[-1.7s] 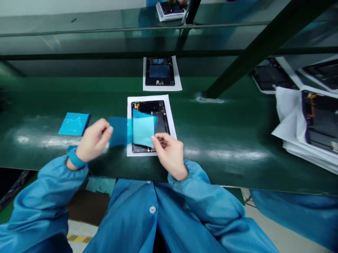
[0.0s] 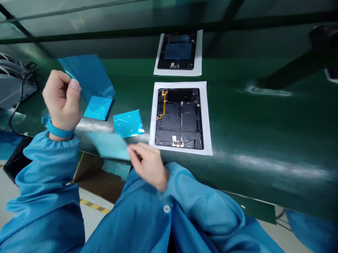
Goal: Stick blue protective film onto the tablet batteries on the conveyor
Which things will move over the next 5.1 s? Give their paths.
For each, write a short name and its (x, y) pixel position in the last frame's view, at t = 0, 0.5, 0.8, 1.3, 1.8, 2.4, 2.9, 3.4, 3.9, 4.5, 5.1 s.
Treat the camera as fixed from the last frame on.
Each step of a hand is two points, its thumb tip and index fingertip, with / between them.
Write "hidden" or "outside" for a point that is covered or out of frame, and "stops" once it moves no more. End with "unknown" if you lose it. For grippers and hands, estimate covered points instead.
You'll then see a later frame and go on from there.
translucent blue film: (89, 76) (97, 103) (156, 131) (165, 141) (179, 117) (187, 120) (189, 120) (189, 120) (189, 120) (187, 120) (186, 118)
left hand: (76, 82)/(73, 91) (91, 113)/(83, 117) (150, 152)/(149, 158) (155, 134)/(159, 122) (154, 113)/(155, 108) (161, 137)/(162, 135) stops
right hand: (129, 152)/(124, 153) (107, 175)/(112, 173) (158, 152)/(151, 141) (179, 143)/(166, 134) (193, 116)/(197, 119) (201, 120)/(205, 121) (201, 121)/(206, 120) (200, 121)/(205, 121) (200, 121)/(204, 121) (199, 121)/(203, 121) (198, 121)/(201, 121)

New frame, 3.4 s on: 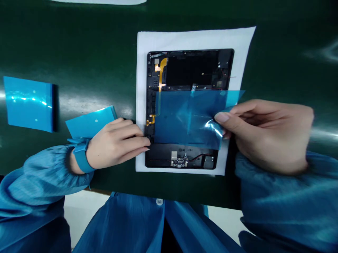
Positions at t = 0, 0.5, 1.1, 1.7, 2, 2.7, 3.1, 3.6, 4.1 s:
translucent blue film: (192, 119) (192, 119) (189, 118) (189, 117) (189, 116) (194, 112) (187, 114) (172, 115) (172, 115)
left hand: (145, 147)/(148, 142) (145, 147)/(148, 142) (146, 147)/(147, 142) (146, 147)/(147, 142) (144, 149)/(148, 142) (163, 123)/(181, 115) (161, 111)/(182, 88) (147, 130)/(147, 68) unknown
right hand: (211, 117)/(219, 117) (211, 117)/(218, 116) (209, 117)/(216, 116) (207, 117)/(213, 116) (209, 114)/(214, 106) (223, 104)/(224, 86) (195, 127)/(189, 112) (148, 137)/(150, 100) (152, 153)/(154, 120)

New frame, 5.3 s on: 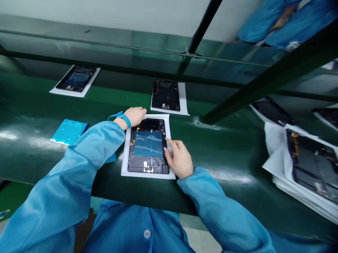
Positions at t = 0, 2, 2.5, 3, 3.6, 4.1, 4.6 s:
open black tablet on white sheet: (148, 145) (180, 95) (172, 102) stops
open black tablet on white sheet: (166, 95) (134, 89) (140, 125) (152, 154) (152, 150) stops
translucent blue film: (148, 143) (181, 94) (172, 102) stops
translucent blue film: (110, 157) (110, 157) (110, 157) (110, 157) (104, 152) (108, 151) (122, 163)
left hand: (146, 117)/(144, 116) (121, 87)/(118, 90) (119, 129)/(119, 134) (124, 163)/(118, 160) (110, 143)/(101, 143) (113, 147)/(112, 152) (126, 163)/(121, 169)
right hand: (166, 148)/(165, 138) (193, 98)/(195, 101) (168, 120)/(156, 129) (161, 152)/(161, 150) (165, 157)/(166, 144) (130, 171)/(129, 161) (120, 174)/(122, 156)

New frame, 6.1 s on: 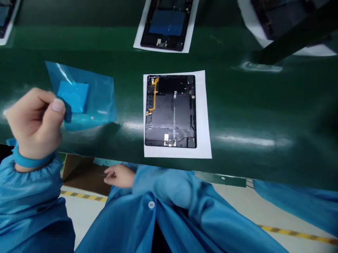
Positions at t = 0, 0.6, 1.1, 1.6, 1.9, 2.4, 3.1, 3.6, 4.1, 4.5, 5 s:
translucent blue film: (86, 97) (143, 139) (163, 133) (177, 101) (177, 97) (182, 106) (183, 108) (183, 109) (182, 110) stops
left hand: (64, 105)/(59, 109) (142, 149)/(149, 142) (146, 130)/(148, 132) (145, 121)/(136, 124) (145, 124)/(140, 130) (150, 121)/(147, 125) (155, 125)/(155, 125) stops
right hand: (104, 181)/(104, 181) (154, 154)/(141, 148) (167, 137)/(168, 135) (196, 106)/(200, 105) (192, 100)/(196, 103) (196, 108)/(200, 107) (196, 110)/(200, 109) (195, 110)/(199, 108) stops

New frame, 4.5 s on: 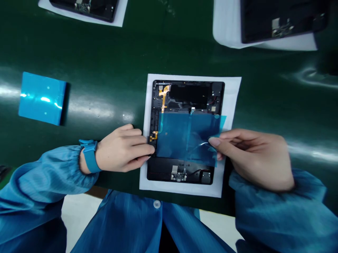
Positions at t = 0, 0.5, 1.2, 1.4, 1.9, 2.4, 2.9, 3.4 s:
open black tablet on white sheet: (184, 131) (184, 131) (184, 131) (184, 131) (184, 131) (184, 131) (184, 131) (175, 138)
translucent blue film: (189, 138) (188, 137) (189, 136) (184, 137) (172, 139) (172, 139) (172, 139) (176, 141)
left hand: (149, 155)/(151, 152) (150, 155)/(152, 152) (179, 146)/(194, 139) (181, 155)/(196, 141) (150, 154)/(161, 105) (152, 154)/(162, 103) (151, 153)/(162, 101) (157, 115)/(159, 90)
right hand: (207, 141)/(210, 140) (206, 142)/(211, 139) (237, 123)/(234, 133) (233, 130)/(226, 138) (159, 143)/(160, 115) (166, 149)/(176, 118) (190, 141)/(197, 117) (205, 172)/(199, 160)

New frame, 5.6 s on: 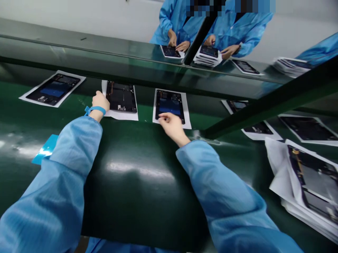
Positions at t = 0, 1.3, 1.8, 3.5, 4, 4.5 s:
open black tablet on white sheet: (170, 107) (155, 117) stops
open black tablet on white sheet: (121, 97) (150, 168) stops
translucent blue film: (170, 106) (155, 117) (155, 117) (155, 117) hidden hidden
translucent blue film: hidden (66, 146) (66, 147) (129, 169) (114, 184) (96, 202)
pale blue backing sheet: hidden hidden hidden (162, 164) outside hidden
left hand: (108, 100)/(105, 96) (75, 147)/(70, 148) (72, 147)/(66, 148) (116, 170)/(108, 172) unknown
right hand: (159, 119)/(159, 116) (171, 164)/(174, 162) (161, 171)/(161, 169) (167, 172)/(165, 172) outside outside/(100, 239)

